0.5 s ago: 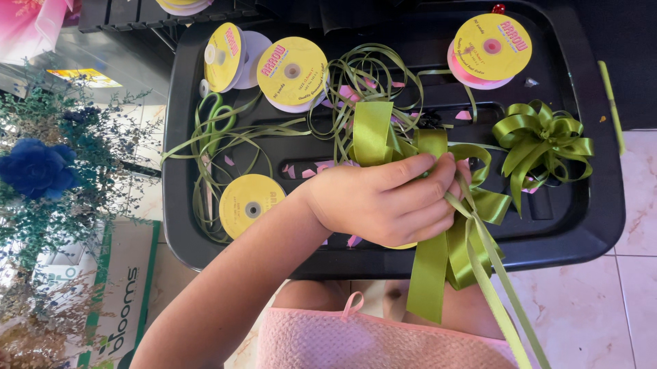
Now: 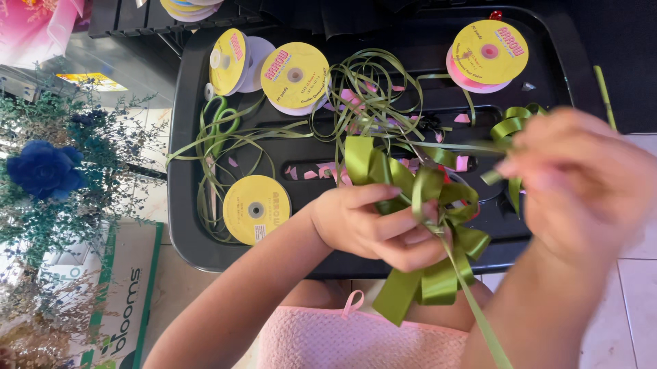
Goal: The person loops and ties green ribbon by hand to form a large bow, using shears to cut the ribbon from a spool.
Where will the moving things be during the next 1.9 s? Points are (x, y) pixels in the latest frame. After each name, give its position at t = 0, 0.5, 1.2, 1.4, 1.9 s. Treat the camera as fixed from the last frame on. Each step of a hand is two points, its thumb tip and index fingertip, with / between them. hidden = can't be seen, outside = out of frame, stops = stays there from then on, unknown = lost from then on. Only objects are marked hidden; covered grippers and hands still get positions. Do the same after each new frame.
left hand: (431, 222)/(442, 236) (429, 232)/(435, 225) (428, 231)/(426, 228) (420, 222)/(414, 225) (409, 213)/(414, 219)
right hand: (536, 177)/(525, 159) (404, 123)/(453, 149) (405, 120)/(439, 144) (414, 149)/(410, 128) (422, 210)/(414, 195)

